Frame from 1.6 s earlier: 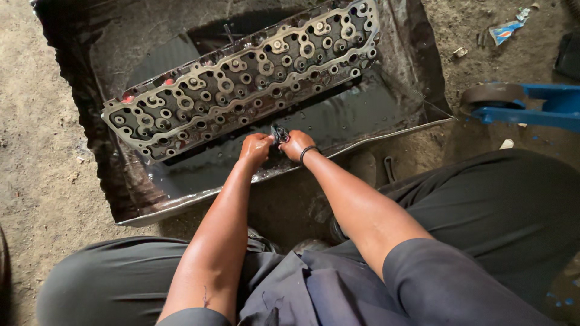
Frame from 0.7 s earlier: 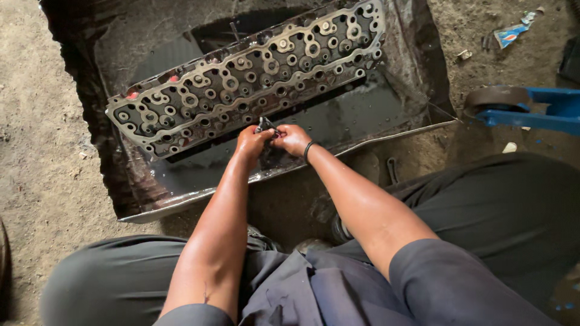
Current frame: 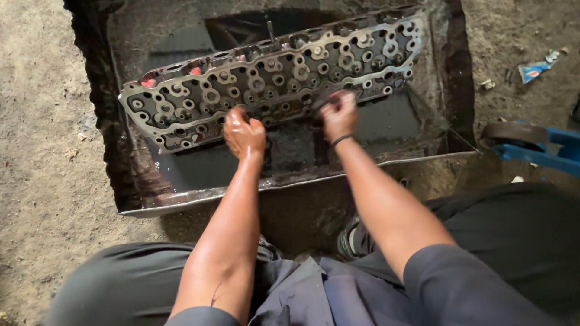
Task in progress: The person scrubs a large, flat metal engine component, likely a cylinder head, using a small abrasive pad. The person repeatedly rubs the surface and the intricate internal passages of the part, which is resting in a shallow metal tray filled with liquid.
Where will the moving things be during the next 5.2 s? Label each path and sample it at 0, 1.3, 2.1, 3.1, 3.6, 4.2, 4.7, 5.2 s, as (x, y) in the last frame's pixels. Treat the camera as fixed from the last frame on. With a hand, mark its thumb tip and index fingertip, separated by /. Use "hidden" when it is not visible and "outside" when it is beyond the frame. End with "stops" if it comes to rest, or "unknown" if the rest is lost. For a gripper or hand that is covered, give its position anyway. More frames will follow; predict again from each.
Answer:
small dark scrubbing pad: (328, 102) (373, 90) (373, 88) (330, 123) (297, 120) (252, 119) (372, 89) (306, 104)
left hand: (255, 121)/(241, 112) (262, 137)/(228, 105) (269, 142)/(231, 107) (263, 144)/(229, 104) (260, 145)/(227, 105) (255, 140)/(231, 105) (258, 145)/(226, 105) (262, 145)/(227, 105)
right hand: (327, 104)/(334, 95) (386, 84)/(374, 95) (380, 90)/(388, 83) (326, 132)/(334, 128) (295, 124)/(302, 115) (254, 127)/(251, 123) (375, 89)/(378, 95) (311, 109)/(311, 103)

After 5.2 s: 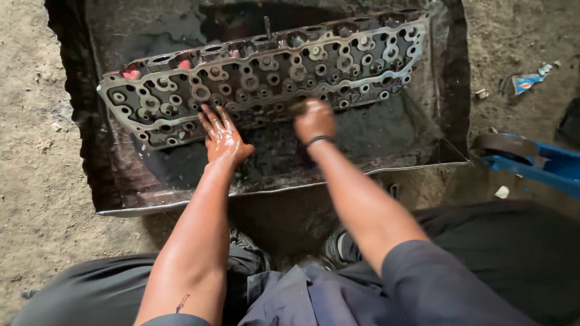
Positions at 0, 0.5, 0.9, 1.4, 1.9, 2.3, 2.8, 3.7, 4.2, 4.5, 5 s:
small dark scrubbing pad: (300, 108) (347, 102) (314, 132) (324, 128) (329, 133) (379, 87) (356, 89) (391, 76) (301, 103) (391, 73) (359, 92)
right hand: (305, 113)/(306, 107) (360, 99)/(354, 106) (317, 136)/(319, 132) (323, 141)/(328, 130) (329, 127)/(329, 119) (391, 80)/(390, 90) (361, 94)/(371, 87) (393, 83)/(408, 69) (312, 110)/(311, 100) (393, 79)/(395, 85) (371, 90)/(367, 87)

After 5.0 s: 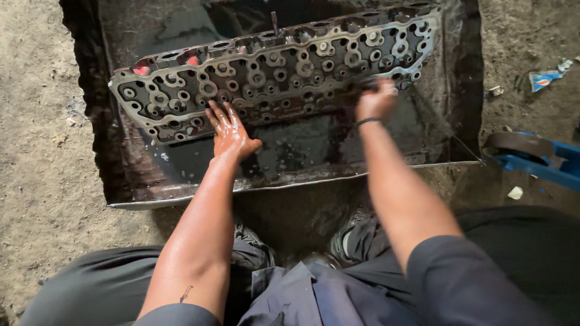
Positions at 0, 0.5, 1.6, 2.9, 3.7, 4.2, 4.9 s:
small dark scrubbing pad: (366, 87) (338, 98) (337, 124) (390, 53) (370, 92) (288, 127) (298, 110)
right hand: (379, 84)/(374, 82) (332, 113)/(335, 108) (336, 129)/(344, 129) (389, 55)/(395, 42) (372, 92)/(375, 88) (293, 134)/(292, 128) (295, 117)/(306, 107)

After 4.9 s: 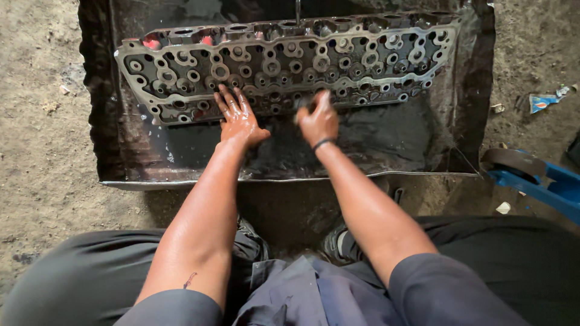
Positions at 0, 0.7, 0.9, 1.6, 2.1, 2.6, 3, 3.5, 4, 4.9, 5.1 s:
small dark scrubbing pad: (307, 103) (315, 78) (307, 78) (310, 78) (307, 78) (323, 85) (314, 87) (305, 89) (296, 90) (311, 86) (315, 87)
right hand: (303, 110)/(315, 102) (310, 94)/(313, 90) (304, 88)/(307, 85) (307, 88)/(306, 85) (313, 79)/(313, 74) (321, 94)/(326, 91) (310, 97)/(314, 99) (315, 75)/(322, 76) (299, 81)/(307, 69) (309, 101)/(308, 84) (318, 94)/(309, 88)

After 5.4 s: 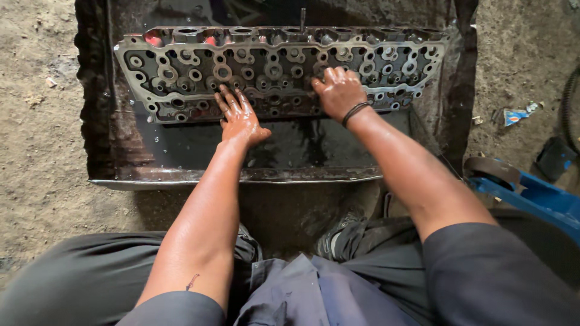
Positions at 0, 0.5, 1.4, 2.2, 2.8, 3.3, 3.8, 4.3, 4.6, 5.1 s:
small dark scrubbing pad: (323, 80) (312, 91) (324, 148) (335, 135) (282, 92) (272, 85) (247, 69) (271, 83) (262, 82) (293, 112)
left hand: (270, 135)/(234, 88) (270, 134)/(234, 88) (262, 121)/(240, 90) (287, 146)/(280, 111) (280, 98)/(276, 80) (262, 87)/(257, 73) (256, 76)/(252, 85) (267, 91)/(262, 81) (261, 92)/(251, 83) (291, 118)/(278, 101)
right hand: (322, 91)/(316, 82) (311, 95)/(316, 94) (329, 163)/(325, 150) (328, 153)/(329, 138) (289, 107)/(284, 97) (289, 130)/(289, 133) (287, 137)/(288, 140) (286, 142)/(290, 144) (289, 144)/(292, 145) (293, 136)/(295, 141)

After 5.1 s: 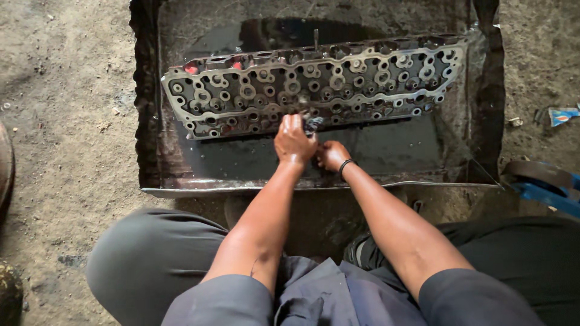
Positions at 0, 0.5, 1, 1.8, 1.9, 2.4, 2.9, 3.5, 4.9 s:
small dark scrubbing pad: (312, 124) (300, 106) (291, 105) (313, 131) (320, 139) (353, 157) (347, 151) (360, 80) (369, 90)
left hand: (310, 129)/(298, 115) (290, 111)/(284, 97) (284, 112)/(282, 107) (306, 134)/(300, 127) (325, 151)/(320, 143) (307, 148)/(301, 143) (306, 140)/(305, 134) (285, 122)/(264, 77) (292, 124)/(271, 73)
right hand: (316, 149)/(318, 154) (310, 150)/(312, 154) (308, 156)/(313, 158) (323, 138)/(320, 142) (329, 136)/(324, 141) (352, 168)/(353, 161) (342, 164)/(344, 158) (362, 87)/(374, 69) (366, 96)/(377, 89)

